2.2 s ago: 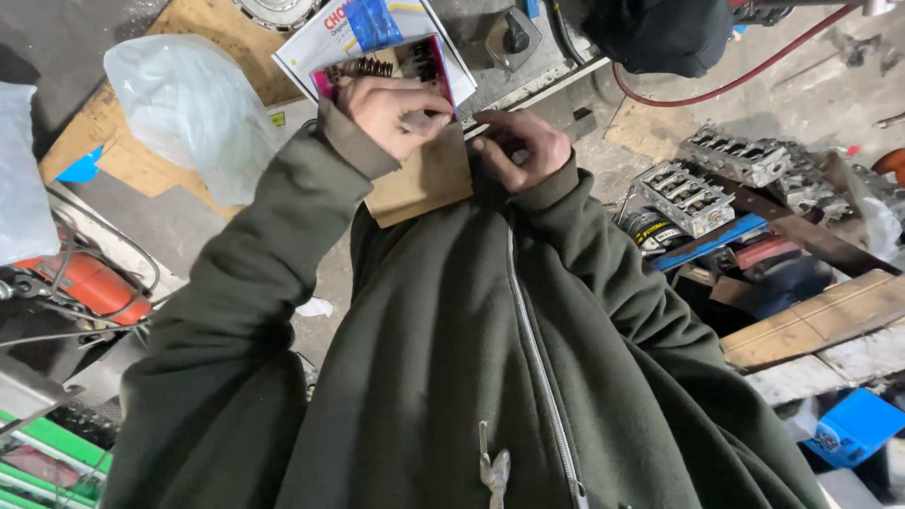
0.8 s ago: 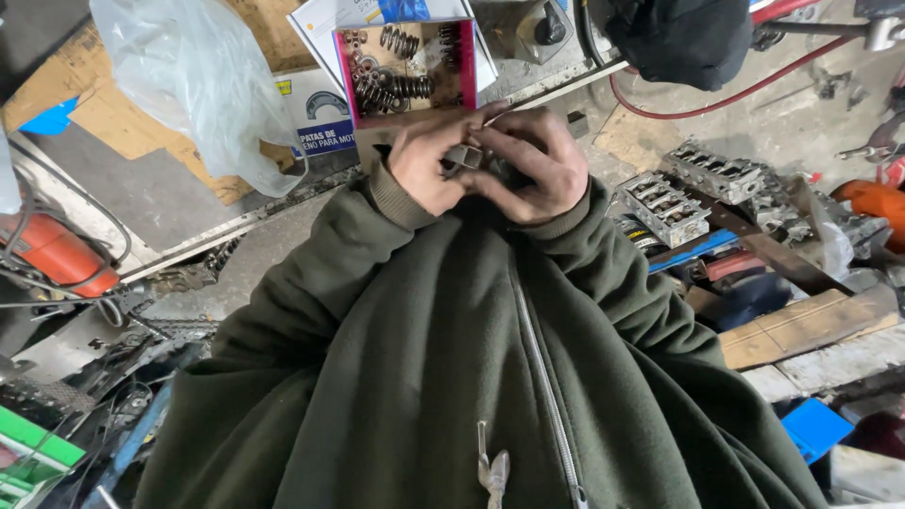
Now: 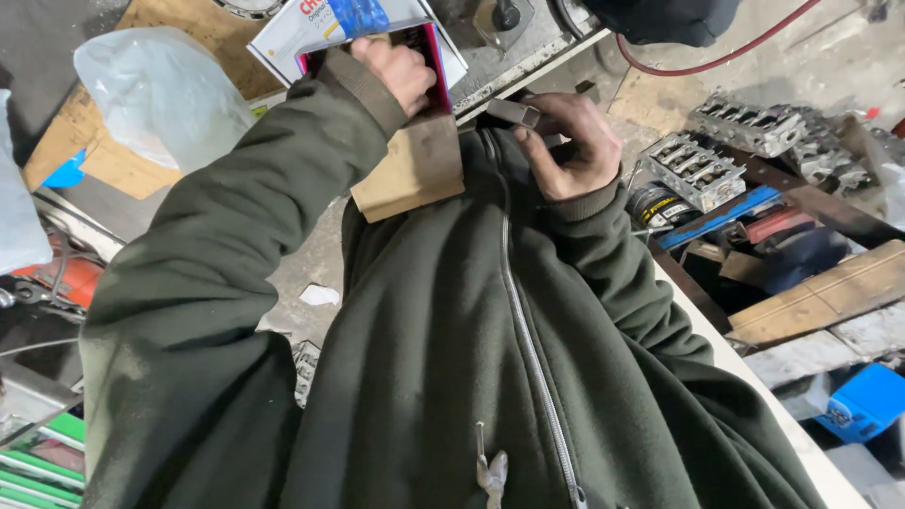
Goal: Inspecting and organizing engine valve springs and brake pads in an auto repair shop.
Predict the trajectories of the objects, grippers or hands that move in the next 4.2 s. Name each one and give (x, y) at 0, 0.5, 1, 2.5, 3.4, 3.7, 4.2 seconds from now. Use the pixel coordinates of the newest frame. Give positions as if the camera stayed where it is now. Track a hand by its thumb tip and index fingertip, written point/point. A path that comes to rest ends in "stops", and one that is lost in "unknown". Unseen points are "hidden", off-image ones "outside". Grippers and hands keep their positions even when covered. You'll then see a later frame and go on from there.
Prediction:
small gray box: (513, 113) (501, 111) (480, 114) (495, 103) (485, 115) (479, 129) (478, 125)
left hand: (420, 96)/(415, 86) (422, 88)/(417, 82) (431, 102)/(428, 92) (420, 96)/(416, 83) (419, 84)/(413, 81) (455, 133)/(447, 118) (441, 101)/(433, 84)
right hand: (527, 128)/(538, 99) (513, 129)/(523, 99) (489, 132)/(497, 101) (503, 121)/(511, 90) (487, 135)/(493, 102) (476, 141)/(480, 113) (479, 141)/(484, 112)

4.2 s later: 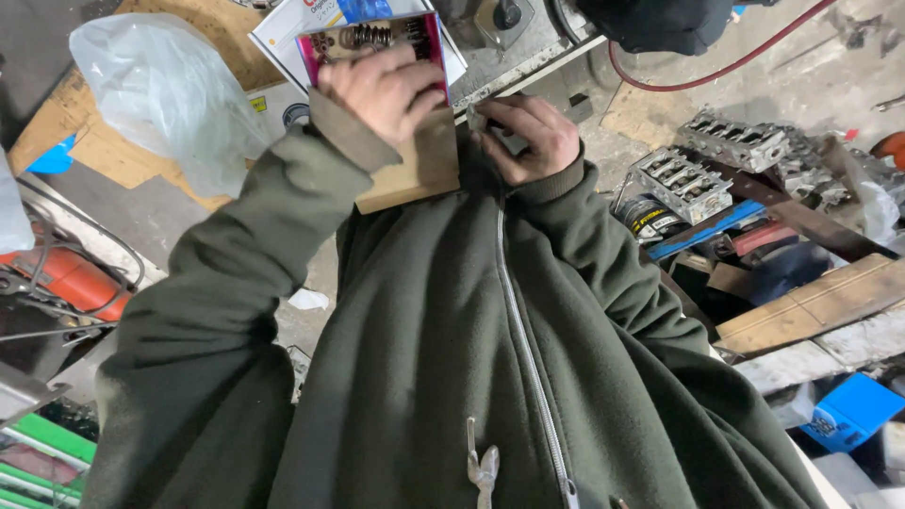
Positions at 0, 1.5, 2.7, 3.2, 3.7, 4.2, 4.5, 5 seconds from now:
left hand: (441, 97)/(433, 80) (423, 88)/(427, 92) (464, 124)/(462, 110) (460, 129)/(460, 115) (467, 125)/(469, 112) (412, 99)/(416, 92) (407, 94)/(408, 92) (402, 101)/(406, 102)

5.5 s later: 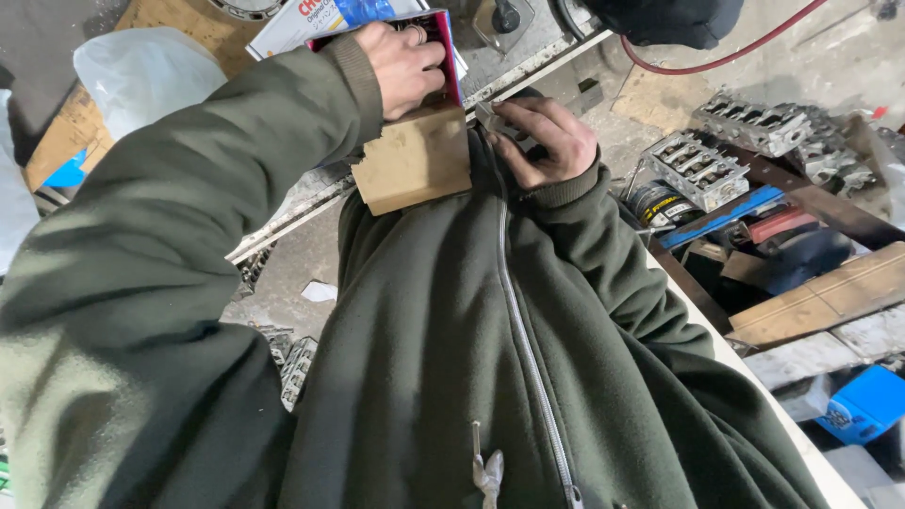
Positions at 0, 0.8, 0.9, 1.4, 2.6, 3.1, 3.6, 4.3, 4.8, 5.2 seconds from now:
left hand: (413, 94)/(418, 85) (420, 80)/(410, 78) (424, 79)/(415, 76) (479, 136)/(474, 118) (438, 90)/(447, 77) (455, 97)/(431, 73) (436, 94)/(440, 83) (444, 95)/(445, 74) (438, 90)/(435, 76) (439, 93)/(436, 74)

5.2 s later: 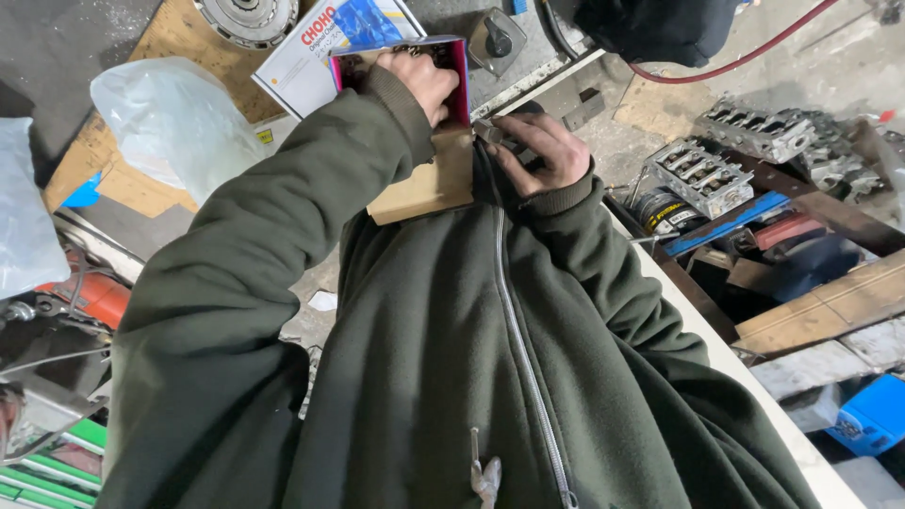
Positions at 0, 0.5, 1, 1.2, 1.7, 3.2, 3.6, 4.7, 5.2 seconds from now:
pink cardboard box of valve springs: (410, 122) (410, 122) (410, 122) (410, 122) (410, 122) (410, 122) (410, 122) (425, 119) (354, 124)
small gray box: (486, 131) (487, 131) (488, 129) (486, 124) (481, 123) (487, 127) (490, 128) (496, 134) (461, 123)
left hand: (439, 110)/(436, 92) (437, 97)/(439, 89) (439, 99)/(432, 97) (438, 103)/(433, 99) (458, 132)/(459, 119) (427, 104)/(436, 79) (428, 111)/(438, 80) (452, 94)/(446, 87) (387, 90)/(382, 75)
right hand: (495, 150)/(499, 120) (493, 150)/(499, 119) (493, 149)/(498, 118) (496, 149)/(498, 120) (490, 149)/(492, 122) (491, 148)/(497, 120) (493, 150)/(500, 121) (495, 148)/(500, 119) (469, 141)/(471, 114)

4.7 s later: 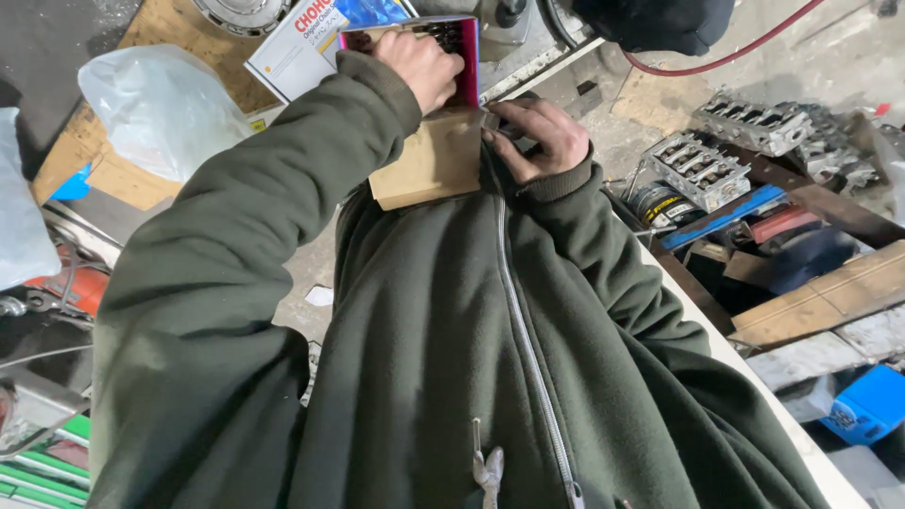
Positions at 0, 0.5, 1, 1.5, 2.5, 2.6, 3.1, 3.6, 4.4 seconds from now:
pink cardboard box of valve springs: (419, 106) (348, 109) (335, 112) stops
small gray box: (491, 120) (455, 109) (438, 110) (437, 109) (443, 111) (442, 108) (446, 113) (448, 109) (430, 124)
left hand: (446, 82)/(440, 74) (379, 76)/(374, 61) (425, 121)/(420, 108) (422, 123)/(419, 112) (340, 108)/(335, 108) (341, 107)/(335, 105) (345, 106)/(334, 100) (365, 105)/(372, 108) (417, 148)/(416, 131)
right hand: (490, 135)/(494, 105) (463, 128)/(465, 99) (448, 124)/(436, 94) (445, 126)/(436, 97) (454, 120)/(449, 94) (454, 120)/(451, 94) (451, 124)/(449, 98) (459, 125)/(456, 96) (444, 145)/(434, 115)

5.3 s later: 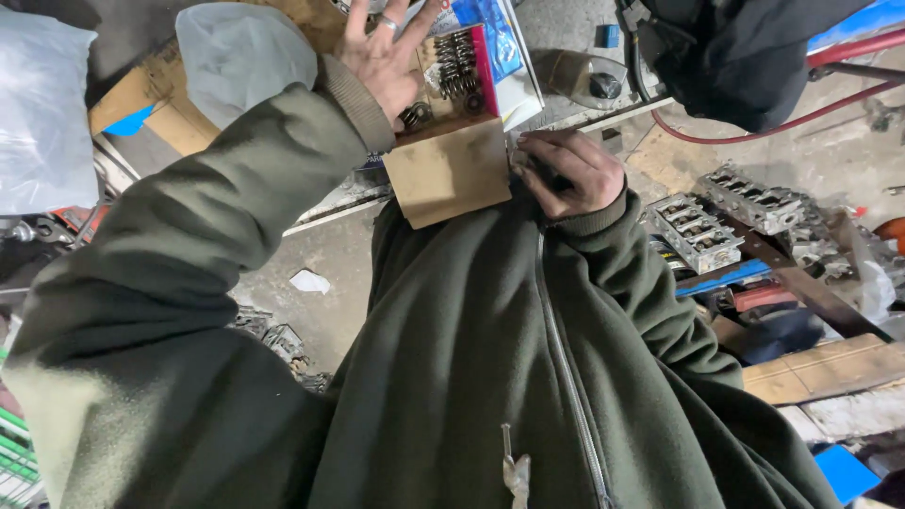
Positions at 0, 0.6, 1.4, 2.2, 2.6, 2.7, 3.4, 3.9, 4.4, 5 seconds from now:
pink cardboard box of valve springs: (438, 119) (438, 119) (438, 119) (438, 119) (438, 119) (438, 119) (438, 119) (424, 115) (441, 99) (441, 100)
small gray box: (516, 153) (511, 152) (511, 143) (512, 142) (511, 139) (512, 139) (525, 143) (530, 152) (535, 161) (542, 180)
metal valve spring: hidden (424, 79) (439, 95) (439, 95) (439, 95) (439, 95) hidden hidden hidden hidden
left hand: (396, 107)/(399, 90) (416, 94)/(429, 57) (408, 78)/(469, 28) (401, 62)/(447, 18) (378, 62)/(353, 23) (386, 63)/(365, 17) (415, 90)/outside (356, 57)/(359, 43) (371, 50)/(374, 34) (349, 136)/(317, 93)
right hand: (525, 166)/(525, 142) (520, 162)/(519, 138) (516, 158)/(518, 132) (518, 156)/(519, 130) (517, 154)/(521, 129) (518, 154)/(522, 127) (530, 156)/(533, 129) (536, 165)/(541, 138) (543, 172)/(545, 144) (546, 186)/(557, 164)

